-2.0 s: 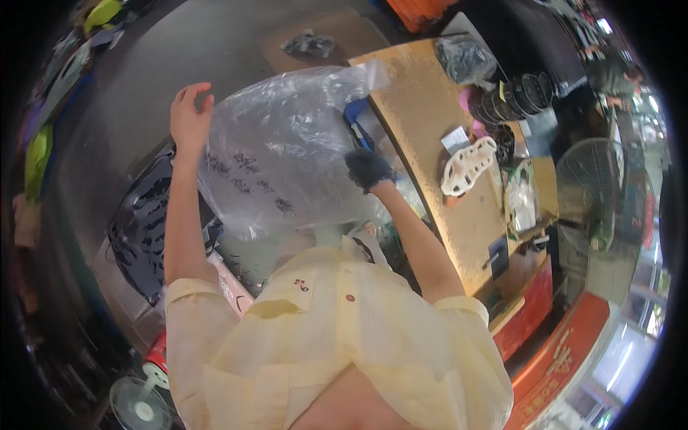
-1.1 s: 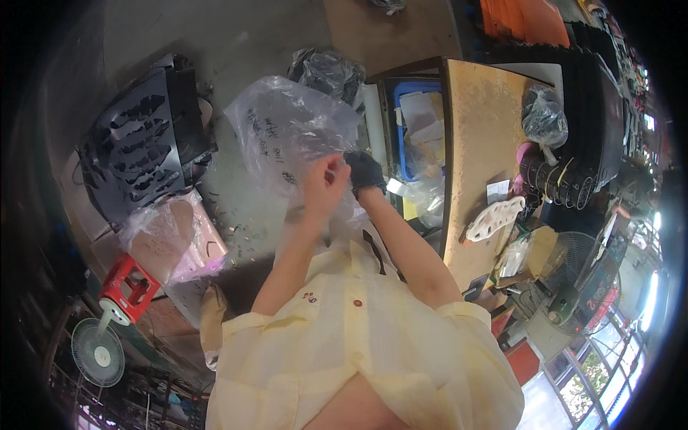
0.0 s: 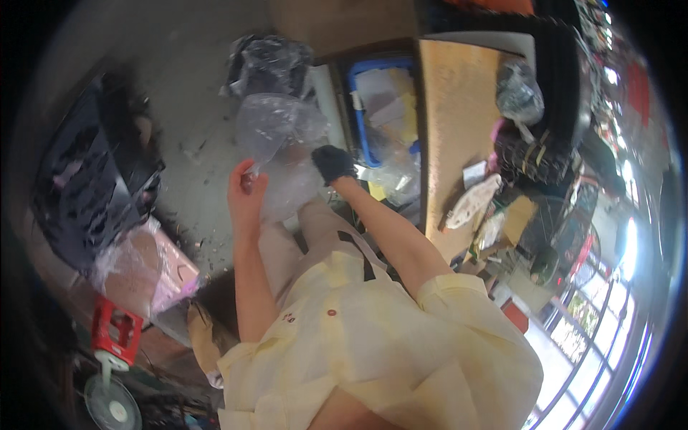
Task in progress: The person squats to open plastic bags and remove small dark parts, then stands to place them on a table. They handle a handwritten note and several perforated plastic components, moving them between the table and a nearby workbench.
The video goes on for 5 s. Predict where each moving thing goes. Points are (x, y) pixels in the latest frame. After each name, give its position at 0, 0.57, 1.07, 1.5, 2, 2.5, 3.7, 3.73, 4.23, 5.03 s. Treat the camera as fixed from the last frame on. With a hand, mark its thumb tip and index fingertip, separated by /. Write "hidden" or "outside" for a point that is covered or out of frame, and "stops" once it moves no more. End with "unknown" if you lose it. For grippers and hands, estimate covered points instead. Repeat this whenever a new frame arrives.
large clear plastic bag with handwriting: (279, 148) (292, 146) (361, 171) (372, 160) (407, 180) (448, 244) (416, 264) (416, 264) (409, 285) (410, 285)
white handwritten note: (474, 173) (474, 173) (474, 173) (472, 181) (471, 173) (480, 234) (447, 251) stops
white perforated shoe-shaped piece: (473, 202) (473, 202) (476, 195) (480, 199) (482, 207) (484, 206) (484, 216) stops
black marker pen: (452, 267) (452, 267) (452, 267) (452, 267) (452, 267) (452, 267) (444, 259) (443, 259) (426, 282) (437, 276)
black marker cap: hidden hidden hidden hidden hidden (481, 269) (469, 264) (468, 263) (446, 285) (427, 274)
left hand: (261, 176)/(254, 165) (213, 174)/(205, 167) (436, 161)/(434, 152) (464, 184)/(454, 166) (463, 168)/(452, 162) (470, 220)/(467, 216) (436, 240)/(441, 228) (435, 240)/(441, 229) (422, 273)/(423, 266) (413, 271)/(413, 269)
right hand: (314, 154)/(318, 155) (435, 179)/(440, 168) (449, 190)/(474, 201) (452, 205)/(473, 202) (462, 216)/(471, 208) (448, 229)/(453, 225) (440, 264)/(443, 266) (439, 264)/(442, 266) (434, 286)/(433, 283) (431, 303)/(429, 305)

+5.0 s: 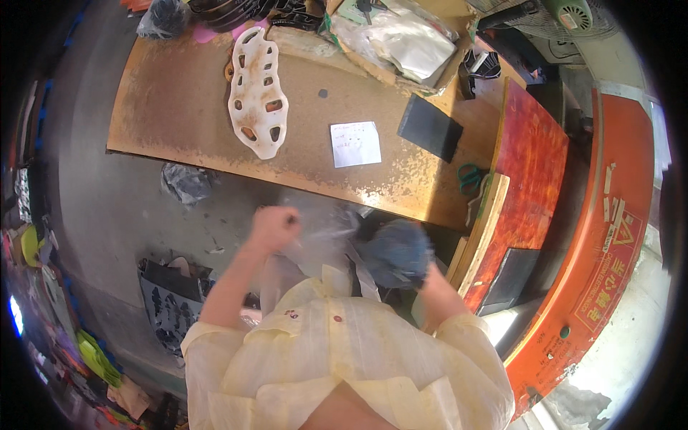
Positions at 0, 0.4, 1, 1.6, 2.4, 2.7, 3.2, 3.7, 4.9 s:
large clear plastic bag with handwriting: (317, 239) (321, 209) (330, 260) (372, 369) (389, 379) (397, 381) (461, 380) (492, 370) (333, 224)
white handwritten note: (356, 144) (354, 143) (389, 200) (436, 247) (455, 253) (469, 240) (533, 260) (544, 269) (342, 135)
black marker pen: (389, 181) (404, 167) (468, 199) (509, 260) (518, 272) (527, 271) (554, 311) (550, 317) (385, 157)
black marker cap: (291, 220) (321, 134) (344, 192) (402, 339) (446, 366) (465, 378) (550, 369) (571, 346) (328, 151)
left hand: (298, 224)/(294, 222) (336, 139)/(320, 126) (364, 196)/(356, 177) (434, 301)/(418, 264) (461, 313)/(448, 275) (475, 321)/(470, 267) (540, 327)/(519, 298) (556, 323)/(536, 298) (337, 148)/(326, 151)
right hand: (370, 239)/(376, 242) (402, 156)/(399, 155) (452, 171)/(443, 151) (465, 236)/(489, 215) (486, 243)/(511, 228) (495, 244)/(517, 224) (543, 282)/(571, 257) (546, 289)/(571, 276) (368, 147)/(366, 148)

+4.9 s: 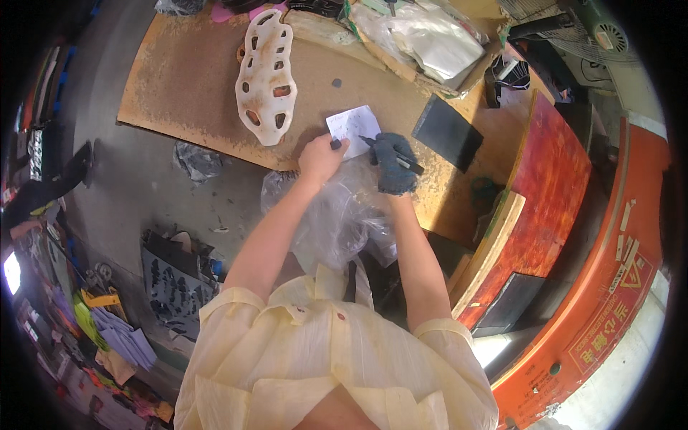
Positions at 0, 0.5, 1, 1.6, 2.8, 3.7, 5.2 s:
large clear plastic bag with handwriting: (333, 220) (334, 221) (337, 221) (284, 252) (120, 297) (176, 222) (163, 286)
white handwritten note: (354, 129) (354, 129) (351, 137) (270, 138) (98, 225) (149, 195) (125, 270)
black marker pen: (396, 158) (384, 159) (404, 158) (294, 173) (121, 267) (413, 78) hidden
black marker cap: (335, 144) (337, 145) (331, 151) (259, 177) (120, 260) (410, 61) hidden
left hand: (347, 142)/(336, 144) (347, 142)/(337, 143) (343, 150)/(334, 148) (264, 189)/(261, 170) (121, 257)/(119, 247) (150, 218)/(152, 213) (134, 284)/(136, 273)
right hand: (379, 145)/(376, 146) (368, 144)/(369, 143) (388, 143)/(385, 146) (262, 175)/(265, 179) (121, 266)/(125, 263) (408, 97)/(416, 99) unknown

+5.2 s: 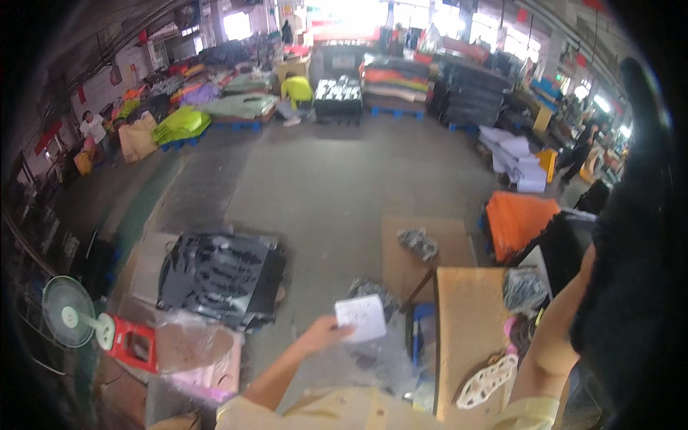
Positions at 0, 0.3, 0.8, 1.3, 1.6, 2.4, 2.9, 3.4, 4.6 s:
large clear plastic bag with handwriting: (360, 365) (347, 360) (324, 358) (315, 345) (312, 345) (320, 297) (346, 272) (337, 292) (338, 264)
white handwritten note: (361, 319) (342, 316) (322, 312) (320, 302) (324, 326) (368, 299) (367, 319) (344, 317) (437, 336)
left hand: (352, 331)/(354, 327) (336, 326)/(337, 321) (316, 323)/(320, 320) (309, 317)/(314, 314) (311, 330)/(315, 330) (315, 276)/(320, 268) (321, 287)/(334, 284) (302, 293)/(312, 287) (322, 254)/(327, 249)
right hand: (571, 271)/(581, 256) (578, 267)/(587, 251) (567, 234)/(578, 208) (341, 291)/(343, 281) (336, 326)/(338, 321) (376, 293)/(375, 292) (373, 316)/(374, 320) (353, 314)/(358, 315) (430, 342)/(439, 343)

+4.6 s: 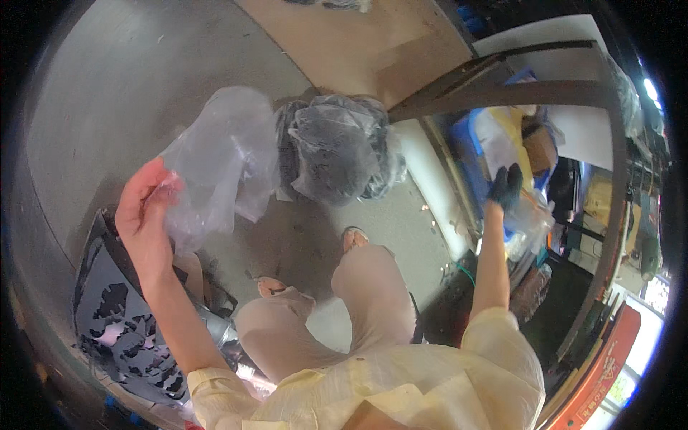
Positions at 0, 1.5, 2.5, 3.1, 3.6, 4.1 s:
large clear plastic bag with handwriting: (224, 161) (206, 163) (189, 185) (231, 150) (239, 101) (224, 111)
small bag of dark parts: (335, 148) (290, 209) (262, 219) (269, 191) (265, 195) (264, 171)
left hand: (162, 191)/(158, 164) (242, 177)/(225, 136) (293, 156)/(286, 136) (211, 191)/(196, 173) (238, 133)/(230, 141) (184, 153)/(181, 150)
right hand: (496, 170)/(507, 166) (315, 191)/(316, 172) (265, 183)/(257, 168) (282, 136)/(275, 131) (277, 156)/(273, 146) (302, 110)/(293, 106)

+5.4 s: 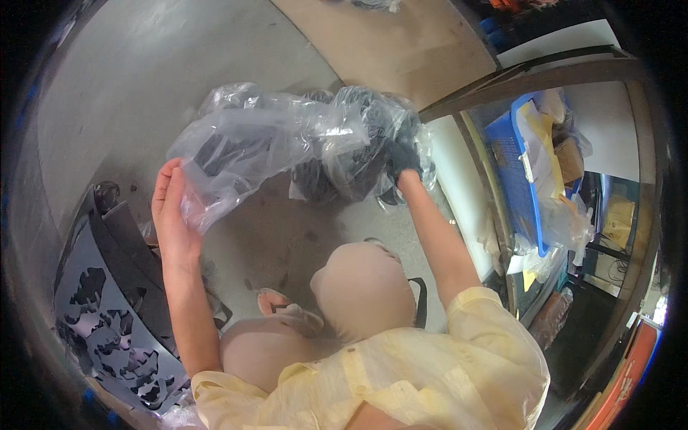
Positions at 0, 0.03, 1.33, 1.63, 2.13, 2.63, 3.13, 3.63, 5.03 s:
large clear plastic bag with handwriting: (253, 145) (254, 146) (209, 161) (211, 158) (223, 149) (214, 153) (213, 157) (221, 155) (236, 196)
small bag of dark parts: (363, 142) (360, 143) (246, 196) (231, 161) (232, 152) (217, 171) (213, 153) (213, 153) hidden
left hand: (177, 170)/(180, 161) (180, 171)/(182, 160) (225, 217)/(232, 200) (219, 233)/(221, 226) (224, 225)/(227, 228) (174, 215)/(182, 205) (143, 212)/(144, 195) (167, 222)/(157, 193) (192, 238)/(188, 220)
right hand: (384, 146)/(382, 147) (385, 144)/(384, 147) (269, 117)/(259, 121) (275, 105)/(267, 105) (278, 99)/(272, 99) (242, 106)/(232, 104) (253, 157)/(246, 161) (319, 149)/(317, 151) (209, 271)/(206, 260)

